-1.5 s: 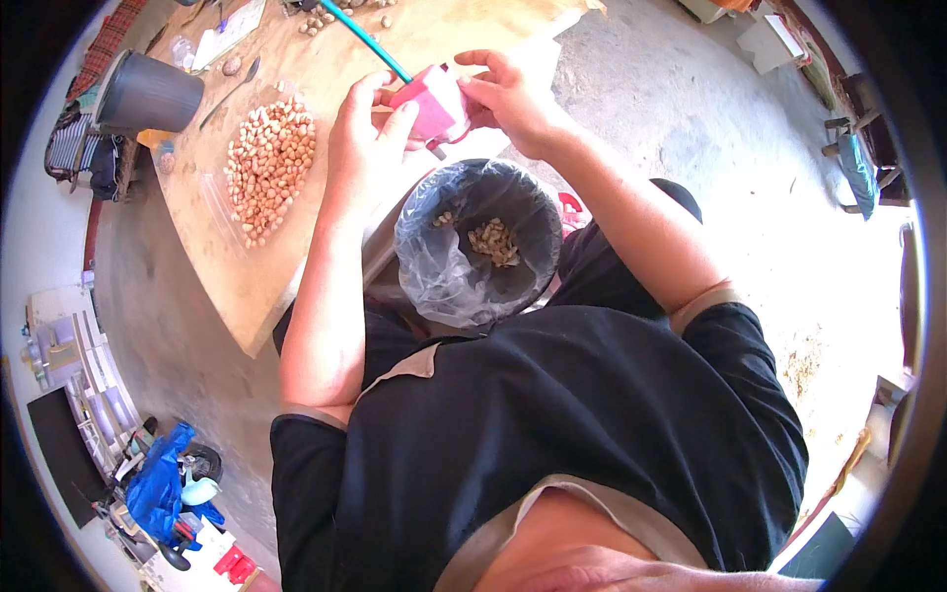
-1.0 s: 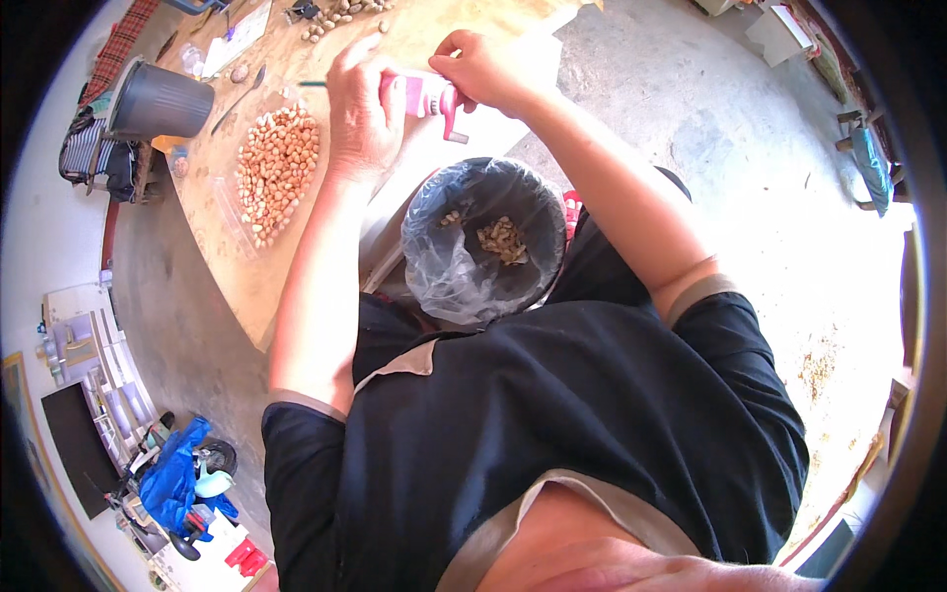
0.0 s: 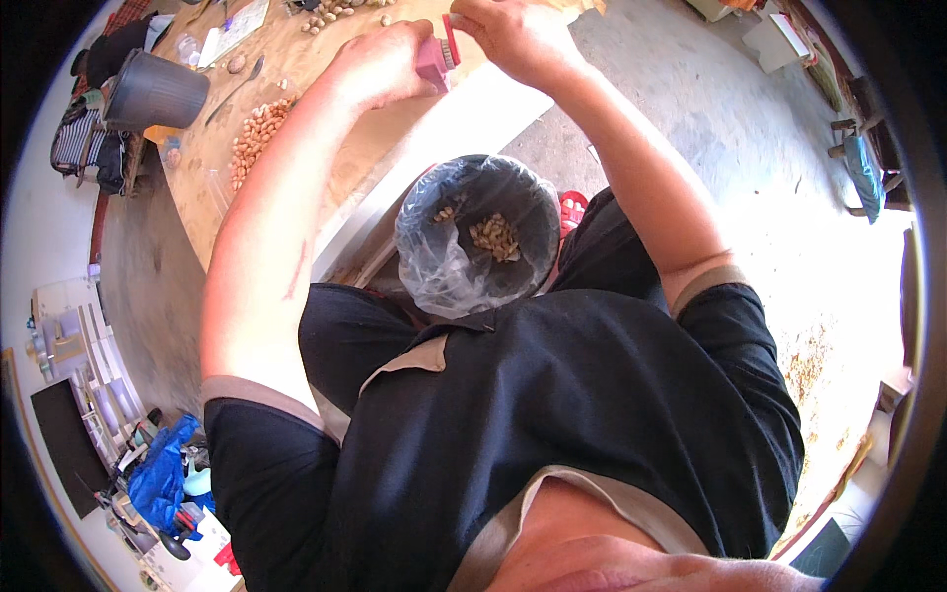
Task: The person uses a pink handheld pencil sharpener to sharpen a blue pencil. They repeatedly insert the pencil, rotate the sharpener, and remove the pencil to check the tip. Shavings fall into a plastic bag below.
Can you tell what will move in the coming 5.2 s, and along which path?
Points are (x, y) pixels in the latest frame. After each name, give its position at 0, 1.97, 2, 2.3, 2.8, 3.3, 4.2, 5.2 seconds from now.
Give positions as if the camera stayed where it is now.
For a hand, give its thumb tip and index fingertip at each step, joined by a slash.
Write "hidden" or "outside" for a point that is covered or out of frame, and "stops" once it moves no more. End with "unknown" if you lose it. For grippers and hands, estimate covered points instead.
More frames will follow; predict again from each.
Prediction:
pink hand-crank pencil sharpener: (429, 61) (442, 77) (440, 76) (437, 73) (445, 72) (454, 70) (442, 72) (442, 76)
blue pencil: hidden (323, 74) (317, 79) (310, 92) (319, 80) (325, 78) (318, 86) (319, 87)
left hand: (433, 84)/(421, 48) (444, 103)/(443, 62) (440, 107)/(439, 64) (441, 106)/(437, 63) (448, 104)/(441, 62) (454, 99)/(446, 56) (440, 105)/(439, 63) (442, 106)/(436, 65)
right hand: (456, 26)/(467, 22) (475, 86)/(496, 80) (472, 70)/(494, 64) (473, 80)/(488, 77) (476, 43)/(499, 46) (484, 85)/(503, 87) (478, 55)/(500, 57) (475, 85)/(494, 90)

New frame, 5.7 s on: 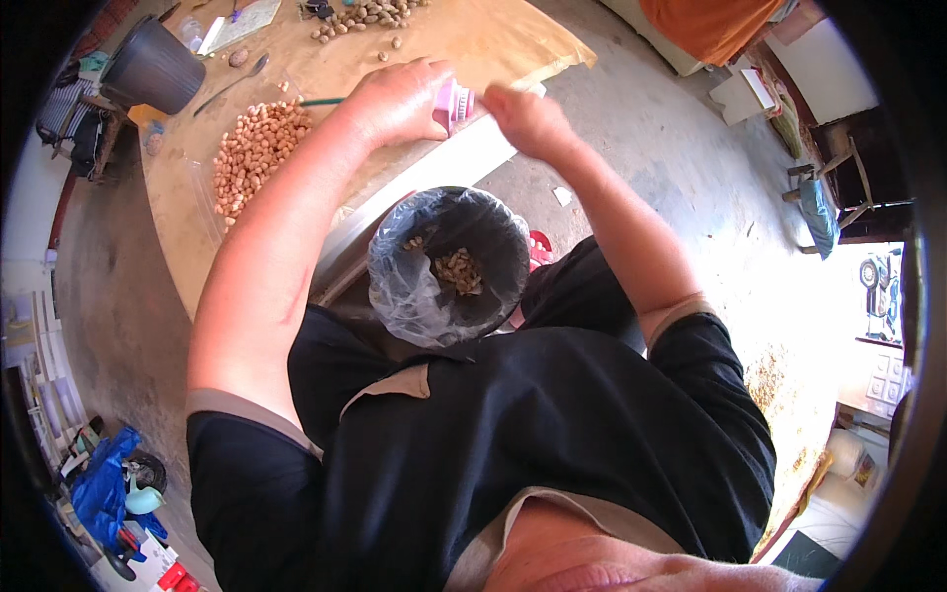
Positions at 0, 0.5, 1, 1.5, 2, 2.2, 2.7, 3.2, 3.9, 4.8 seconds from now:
pink hand-crank pencil sharpener: (447, 104) (443, 108) (441, 106) (443, 105) (440, 101) (440, 104) (440, 106) (443, 102) (477, 98) (556, 73)
blue pencil: (326, 102) (322, 102) (318, 102) (322, 100) (318, 104) (316, 104) (314, 105) (317, 106) (423, 106) (381, 108)
left hand: (442, 129)/(435, 88) (441, 133)/(432, 91) (436, 135)/(431, 92) (440, 129)/(437, 86) (436, 132)/(429, 89) (432, 131)/(429, 89) (434, 134)/(427, 90) (436, 133)/(440, 83) (409, 114)/(398, 114) (347, 135)/(347, 141)
right hand: (481, 100)/(492, 108) (470, 148)/(480, 156) (478, 106)/(487, 110) (474, 128)/(486, 126) (479, 113)/(474, 103) (472, 142)/(473, 131) (480, 117)/(481, 133) (444, 157)/(447, 77) (469, 135)/(473, 84) (559, 108)/(536, 68)

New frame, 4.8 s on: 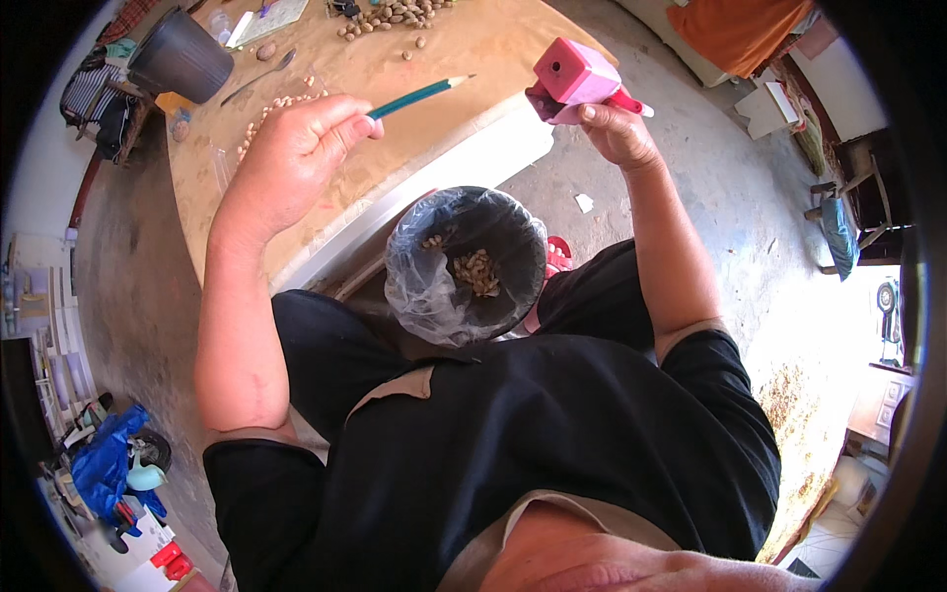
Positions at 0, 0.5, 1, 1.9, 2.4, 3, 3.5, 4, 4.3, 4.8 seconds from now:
pink hand-crank pencil sharpener: (579, 75) (550, 116) (495, 191) (515, 112) (525, 112) (499, 123) (486, 143) (452, 116) (436, 104) (425, 109)
blue pencil: (404, 101) (418, 114) (350, 113) (443, 211) (467, 181) (435, 153) (436, 156) (392, 123) (311, 141) (312, 124)
left hand: (369, 124)/(369, 130) (381, 133)/(381, 132) (350, 130)/(366, 128) (419, 242)/(456, 210) (434, 224)/(458, 200) (405, 172)/(412, 152) (417, 164)/(425, 155) (405, 145)/(402, 86) (438, 132)/(434, 69) (426, 129)/(427, 83)
right hand: (580, 110)/(560, 70) (559, 153)/(540, 104) (507, 212)/(492, 170) (555, 130)/(494, 114) (555, 140)/(511, 107) (518, 156)/(504, 102) (492, 184)/(484, 131) (453, 152)/(459, 112) (437, 139)/(448, 83) (461, 95)/(462, 85)

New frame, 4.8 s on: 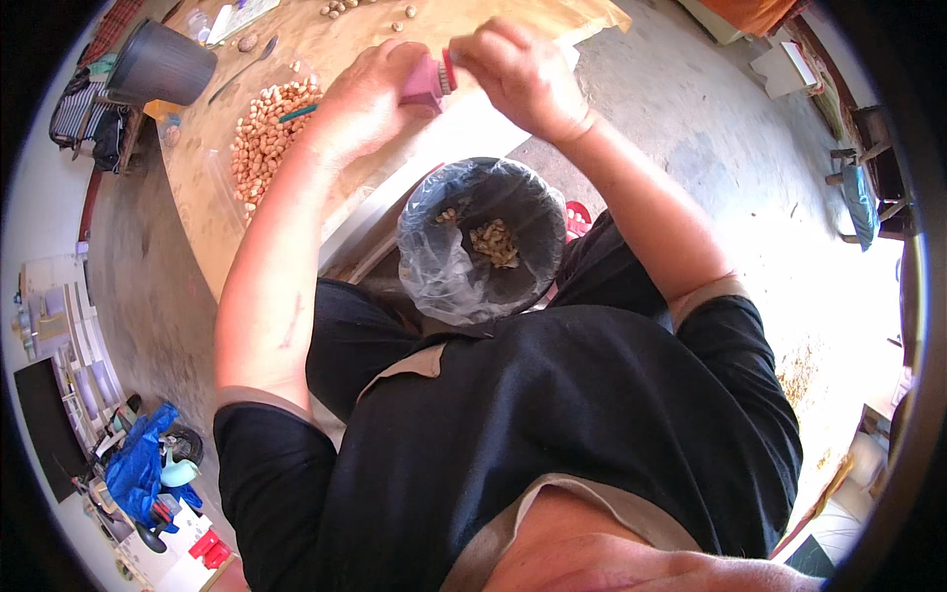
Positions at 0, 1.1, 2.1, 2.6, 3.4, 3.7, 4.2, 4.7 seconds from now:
pink hand-crank pencil sharpener: (422, 83) (426, 80) (432, 82) (437, 83) (439, 85) (428, 83) (438, 86) (441, 86)
blue pencil: (300, 112) (310, 107) (315, 98) (320, 100) (317, 98) (311, 114) (323, 91) (323, 93)
left hand: (426, 103)/(422, 54) (436, 108)/(428, 56) (438, 113)/(437, 55) (440, 110)/(436, 53) (437, 113)/(437, 58) (439, 109)/(431, 59) (439, 114)/(444, 59) (443, 112)/(443, 60)
right hand: (460, 64)/(460, 53) (471, 85)/(486, 81) (477, 49)/(495, 53) (474, 101)/(497, 103) (479, 90)/(499, 92) (471, 104)/(491, 102) (473, 132)/(494, 134) (476, 135)/(497, 129)

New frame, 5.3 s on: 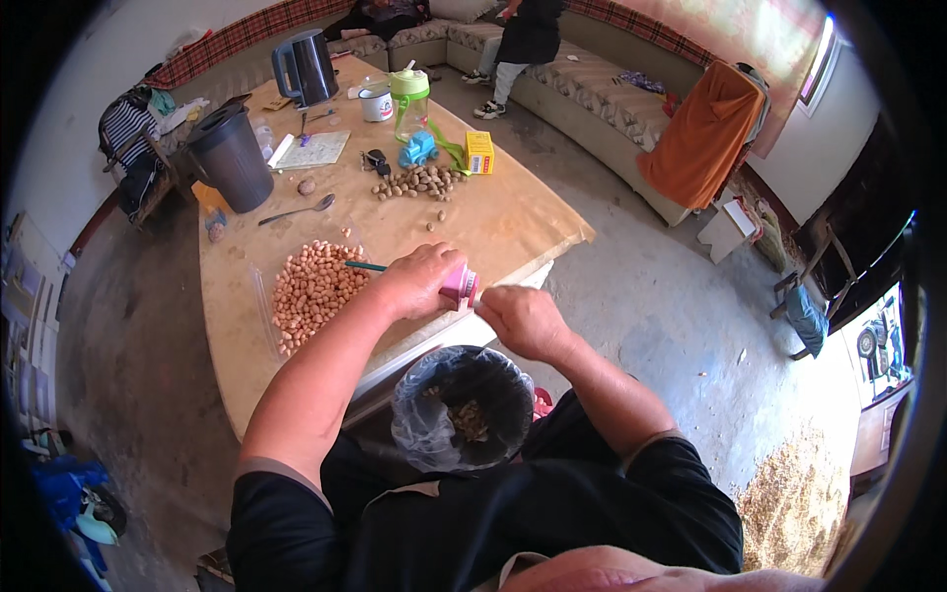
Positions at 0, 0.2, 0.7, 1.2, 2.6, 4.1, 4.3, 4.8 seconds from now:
blue pencil: (368, 266) (370, 265) (368, 268) (370, 265) (361, 273) (351, 288) (361, 272) (355, 283)
right hand: (480, 311)/(493, 308) (490, 265)/(502, 264) (493, 261)/(501, 263) (494, 265)/(506, 269) (480, 320)/(479, 305) (490, 292)/(497, 281) (487, 259)/(494, 256) (492, 295)/(496, 287)

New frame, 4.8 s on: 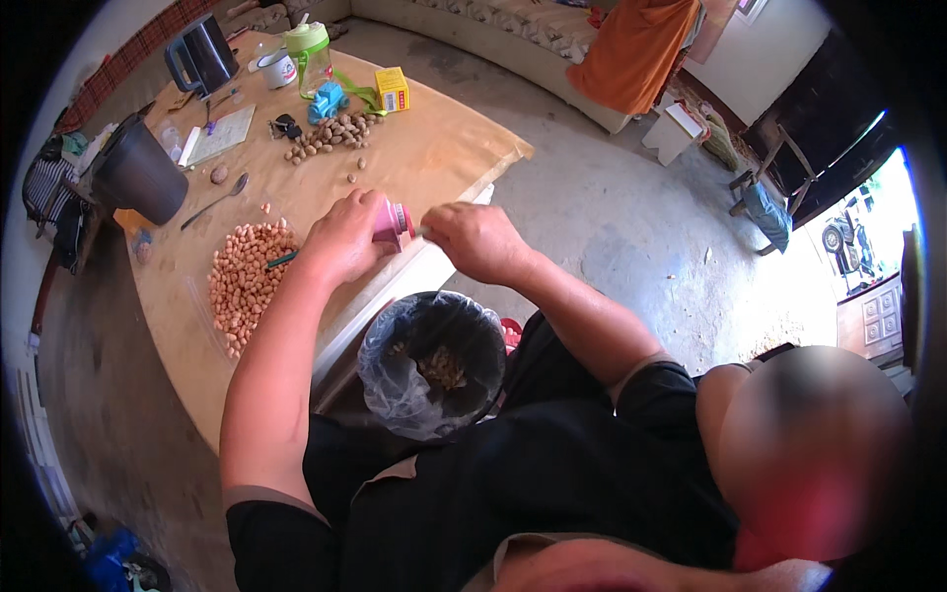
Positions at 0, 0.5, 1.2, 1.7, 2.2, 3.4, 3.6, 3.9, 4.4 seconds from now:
blue pencil: (283, 260) (288, 244) (290, 244) (292, 248) (289, 238) stops
right hand: (429, 235)/(432, 226) (428, 231)/(440, 228) (425, 201)/(437, 202) (427, 214)/(437, 213) (429, 248)/(442, 249) (431, 225)/(447, 222) (430, 244)/(444, 240) (421, 219)/(434, 209) (426, 231)/(436, 226)

